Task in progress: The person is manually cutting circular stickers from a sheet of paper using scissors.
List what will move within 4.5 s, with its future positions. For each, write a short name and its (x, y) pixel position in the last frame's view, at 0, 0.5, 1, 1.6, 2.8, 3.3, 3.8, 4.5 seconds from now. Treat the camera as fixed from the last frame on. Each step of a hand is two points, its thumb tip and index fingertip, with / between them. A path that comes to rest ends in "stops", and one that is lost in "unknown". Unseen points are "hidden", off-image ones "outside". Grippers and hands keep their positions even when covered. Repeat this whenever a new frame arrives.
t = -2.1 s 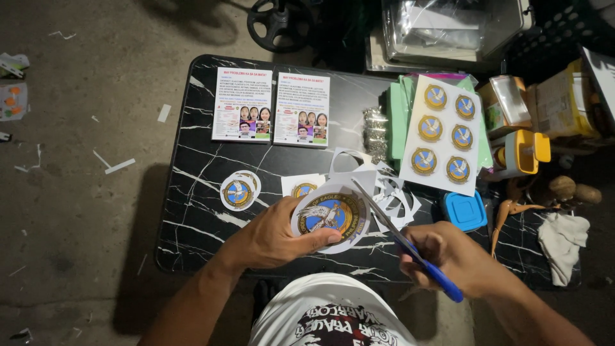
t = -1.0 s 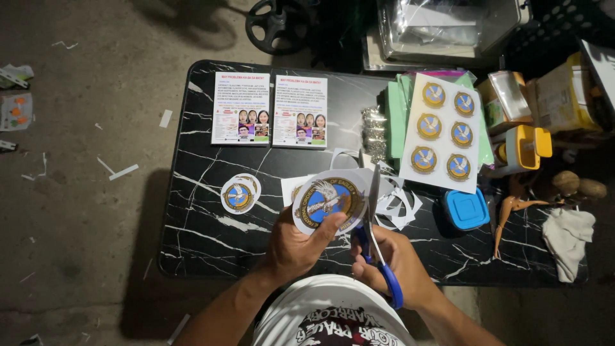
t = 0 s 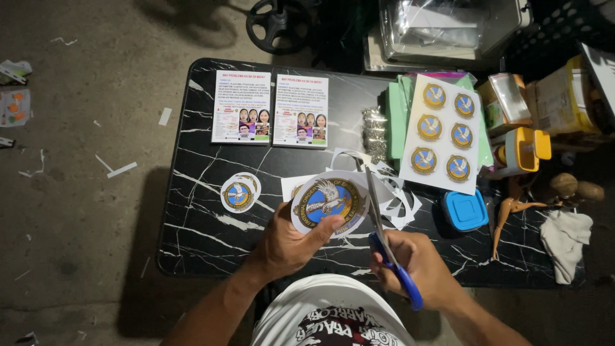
blue-handled scissors: (383, 242) (387, 240) (388, 237) (395, 237) (428, 236) (425, 225) (365, 229) (355, 223)
round eagle sticker: (329, 203) (331, 207) (335, 209) (338, 210) (374, 199) (378, 182) (264, 189) (235, 189)
left hand: (339, 221)/(344, 205) (340, 226)/(342, 213) (343, 229)/(346, 221) (342, 231)/(344, 222) (376, 216)/(374, 212) (381, 195)/(380, 189) (264, 202)/(265, 197) (257, 209)/(248, 194)
right hand: (376, 273)/(380, 266) (379, 275)/(384, 266) (379, 271)/(383, 261) (395, 277)/(398, 266) (426, 262)/(436, 265) (418, 245)/(424, 248) (359, 242)/(360, 241) (360, 242)/(366, 232)

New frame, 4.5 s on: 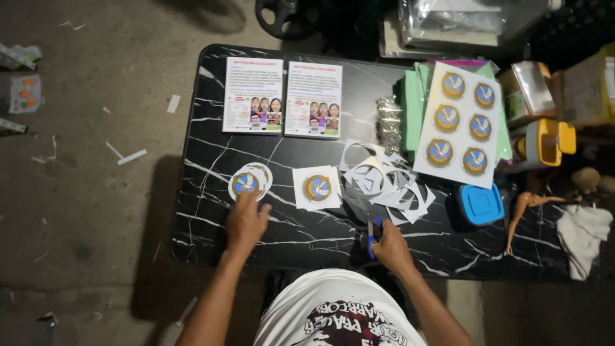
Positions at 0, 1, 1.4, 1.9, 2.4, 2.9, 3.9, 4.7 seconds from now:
blue-handled scissors: (368, 221) (366, 222) (368, 222) (370, 221) (371, 219) (370, 219) (373, 215) (375, 209)
left hand: (268, 205)/(259, 190) (305, 212)/(303, 169) (307, 211)/(304, 168) (307, 210)/(306, 167) (308, 210)/(306, 166) (310, 209)/(307, 168) (303, 207)/(293, 184) (319, 225)/(301, 199)
right hand: (373, 240)/(379, 230) (373, 241)/(381, 229) (373, 239)/(382, 225) (374, 240)/(380, 228) (374, 238)/(381, 226) (375, 237)/(382, 225) (356, 230)/(357, 224) (348, 231)/(350, 220)

